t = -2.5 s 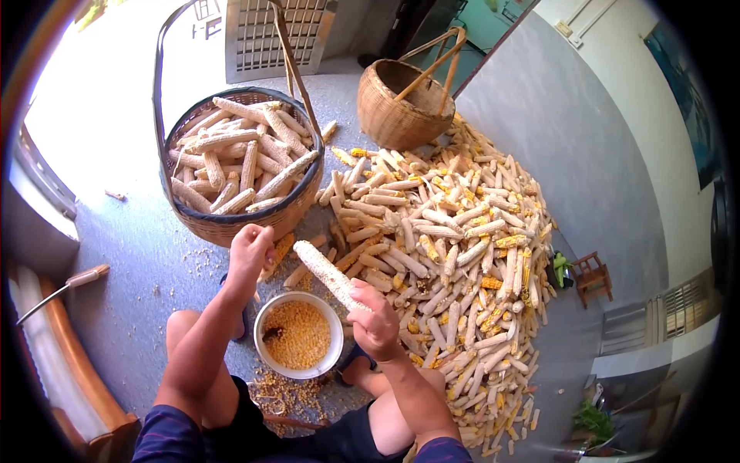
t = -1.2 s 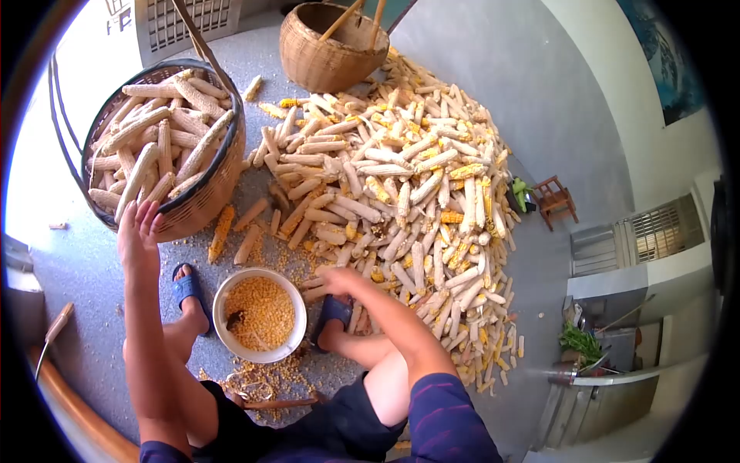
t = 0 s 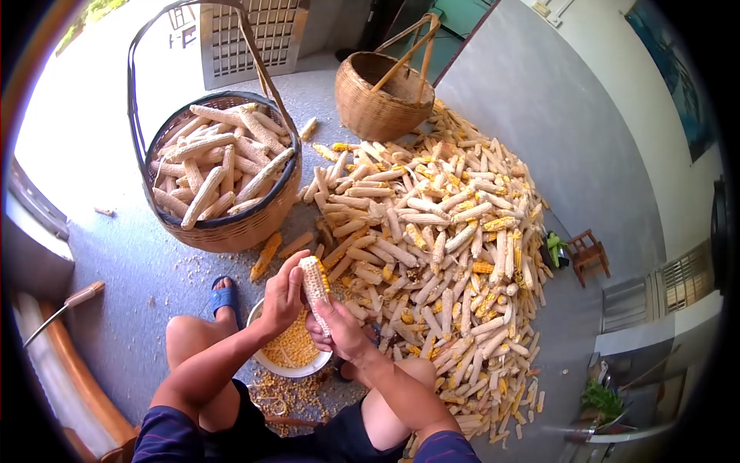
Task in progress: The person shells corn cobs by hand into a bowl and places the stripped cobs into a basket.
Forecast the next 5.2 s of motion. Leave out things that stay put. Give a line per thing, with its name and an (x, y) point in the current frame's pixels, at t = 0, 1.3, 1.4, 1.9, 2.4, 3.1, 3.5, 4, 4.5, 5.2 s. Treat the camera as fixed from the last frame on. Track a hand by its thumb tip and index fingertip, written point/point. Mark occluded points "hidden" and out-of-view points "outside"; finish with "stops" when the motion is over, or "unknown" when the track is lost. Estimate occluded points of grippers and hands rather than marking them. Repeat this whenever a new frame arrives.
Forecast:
left hand: (303, 269)/(307, 254) (304, 274)/(314, 265) (302, 273)/(313, 268) (293, 268)/(305, 270) (290, 266)/(303, 273) (305, 280)/(310, 284) (318, 287)/(317, 285) (308, 277)/(308, 280) (304, 278)/(314, 278) (301, 264)/(314, 264)
right hand: (320, 301)/(311, 306) (317, 315)/(327, 294) (319, 314)/(331, 295) (313, 313)/(323, 296) (312, 311)/(325, 295) (305, 305)/(313, 290) (310, 302)/(317, 290) (308, 309)/(321, 296) (341, 306)/(322, 315) (336, 289)/(322, 311)

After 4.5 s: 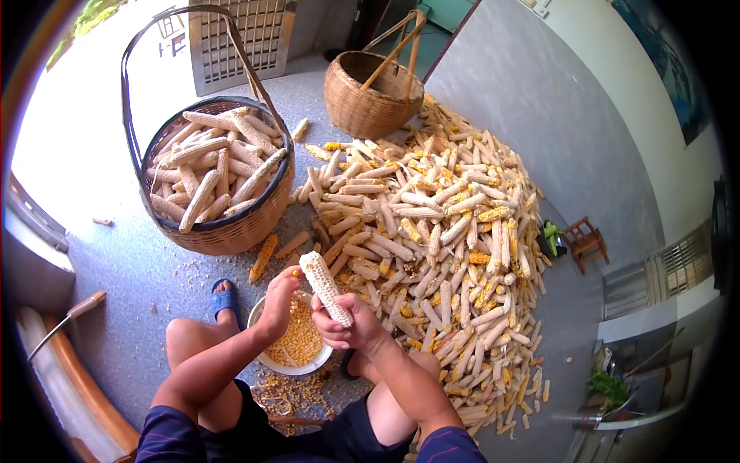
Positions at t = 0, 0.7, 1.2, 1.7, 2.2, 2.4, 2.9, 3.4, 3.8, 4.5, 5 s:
corn cob with a patch of kernels: (326, 289) (320, 286) (222, 187) (176, 179) stops
short pale corn cob: hidden hidden hidden (355, 306) (347, 271) (334, 284) (322, 296) (314, 310) (308, 316) (227, 183) (245, 169)
left hand: (300, 273)/(310, 274) (296, 260)/(309, 259) (195, 200)/(206, 195) (227, 217)/(239, 216) (284, 244)/(289, 241) (328, 291)/(318, 271) (327, 295)/(309, 294) (312, 291)/(304, 300) (291, 325)/(312, 297) (230, 198)/(234, 199) (256, 229)/(265, 231)
right hand: (337, 298)/(318, 308) (332, 283)/(319, 305) (299, 340)/(301, 348) (359, 308)/(364, 298) (359, 264)/(345, 274) (347, 270)/(333, 289) (333, 281)/(331, 287) (323, 286)/(331, 293) (318, 289)/(322, 295) (300, 347)/(295, 337) (344, 314)/(342, 312)

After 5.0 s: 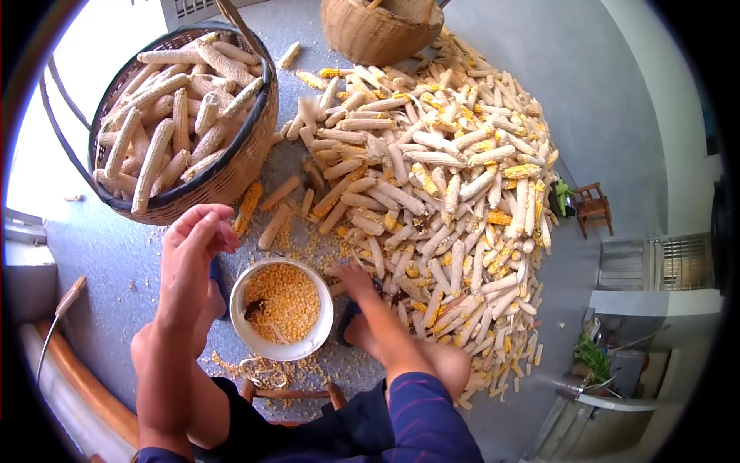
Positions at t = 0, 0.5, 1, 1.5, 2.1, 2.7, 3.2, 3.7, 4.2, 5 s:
corn cob with yellow kernel rows: hidden (371, 265) (300, 297) (235, 291) (234, 317) (232, 318) (235, 320) (213, 294) (189, 239) (285, 292)
small pale corn cob: hidden hidden (313, 275) (299, 301) (280, 287) (268, 288) (275, 276) (259, 253) (191, 153) (198, 150)
left hand: (214, 214)/(228, 213) (249, 231)/(262, 234) (273, 238)/(292, 257) (245, 226)/(248, 247) (281, 277)/(261, 281) (283, 278)/(261, 281) (277, 274)/(263, 286) (235, 237)/(235, 257) (159, 179)/(175, 192) (274, 261)/(279, 271)
right hand: (342, 275)/(340, 273) (366, 255)/(360, 254) (325, 283)/(301, 269) (301, 295)/(286, 293) (279, 305)/(289, 288) (269, 320)/(286, 276) (273, 304)/(272, 272) (281, 311)/(283, 309) (296, 298)/(297, 290) (296, 307)/(283, 290)

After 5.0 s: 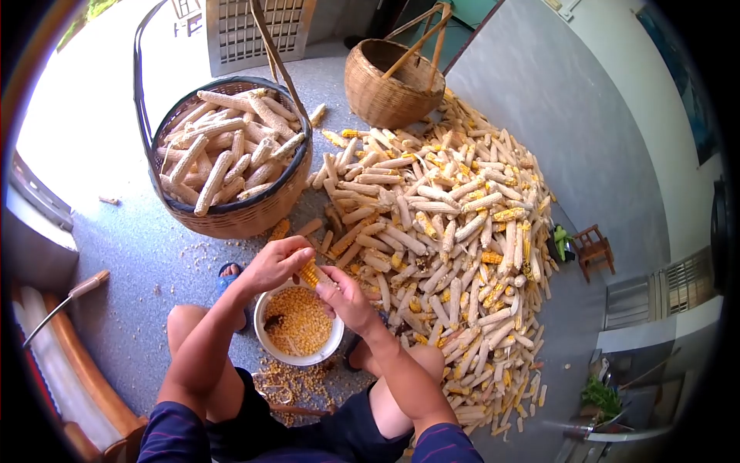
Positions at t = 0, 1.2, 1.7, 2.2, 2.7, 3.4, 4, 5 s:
corn cob with yellow kernel rows: (314, 275) (320, 273) (343, 289) (341, 294) (346, 289) (344, 295) (341, 294) (332, 299)
left hand: (312, 249)/(312, 262) (299, 259)/(311, 288) (335, 277)/(344, 282) (333, 277)/(340, 296) (339, 286)/(339, 292) (331, 284)/(336, 292) stops
right hand: (321, 286)/(312, 279) (351, 260)/(336, 255) (361, 249)/(355, 261) (354, 255)/(352, 267) (355, 254)/(354, 268) (353, 257)/(351, 269) (358, 254)/(349, 268) (351, 264)/(333, 277)

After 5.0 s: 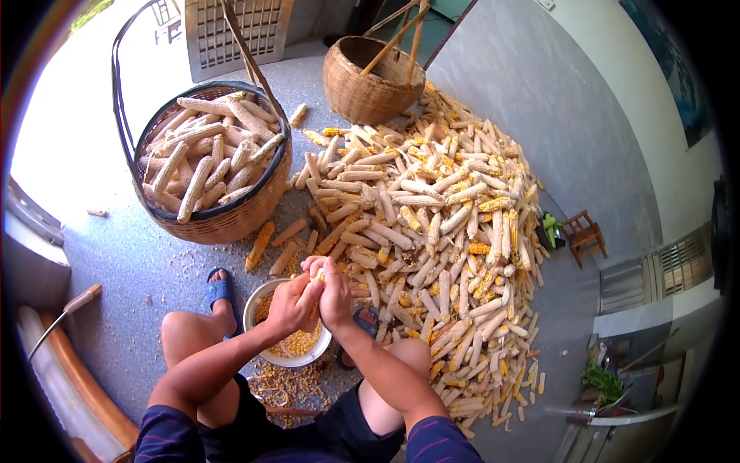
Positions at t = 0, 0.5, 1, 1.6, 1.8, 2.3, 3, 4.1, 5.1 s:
corn cob with yellow kernel rows: (314, 299) (312, 306) (327, 286) (316, 290) (316, 295) (310, 308) (315, 301) (301, 297) (303, 305)
left hand: (318, 281)/(316, 288) (313, 279)/(315, 292) (331, 295)/(323, 289) (317, 280)/(319, 288) (314, 277)/(313, 283) (315, 279)/(313, 286) (327, 286)/(320, 272) (299, 262)/(314, 270) (301, 274)/(309, 284)
right hand: (331, 262)/(314, 276) (330, 267)/(313, 280) (352, 254)/(335, 265) (336, 263)/(319, 274) (336, 266)/(319, 275) (327, 269)/(313, 277) (339, 263)/(315, 271) (312, 269)/(297, 254) (315, 272)/(301, 257)

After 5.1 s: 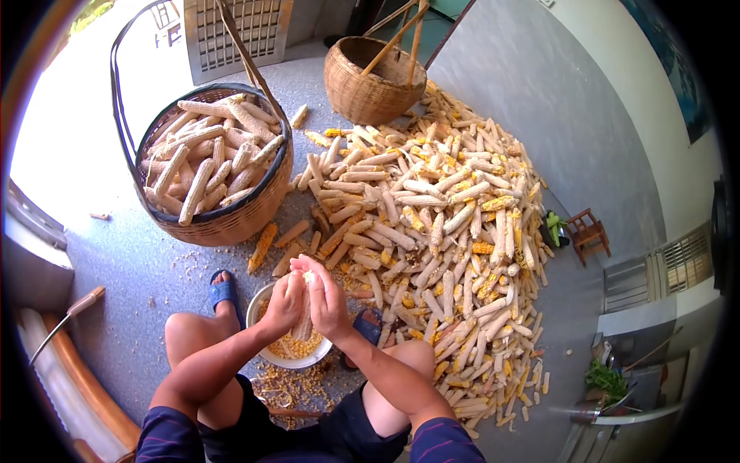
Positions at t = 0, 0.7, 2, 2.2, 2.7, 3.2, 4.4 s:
corn cob with yellow kernel rows: (304, 307) (302, 315) (297, 310) (305, 299) (330, 280) (307, 279) (197, 159)
left hand: (302, 275)/(311, 286) (302, 277)/(314, 283) (296, 274)/(310, 292) (295, 267)/(304, 280) (305, 299)/(309, 294) (310, 272)/(324, 265) (245, 218)/(258, 218)
right hand: (316, 274)/(302, 259) (307, 279)/(300, 280) (317, 296)/(297, 262) (314, 292)/(318, 261) (324, 291)/(333, 261) (307, 288)/(305, 281) (374, 287)/(371, 284)

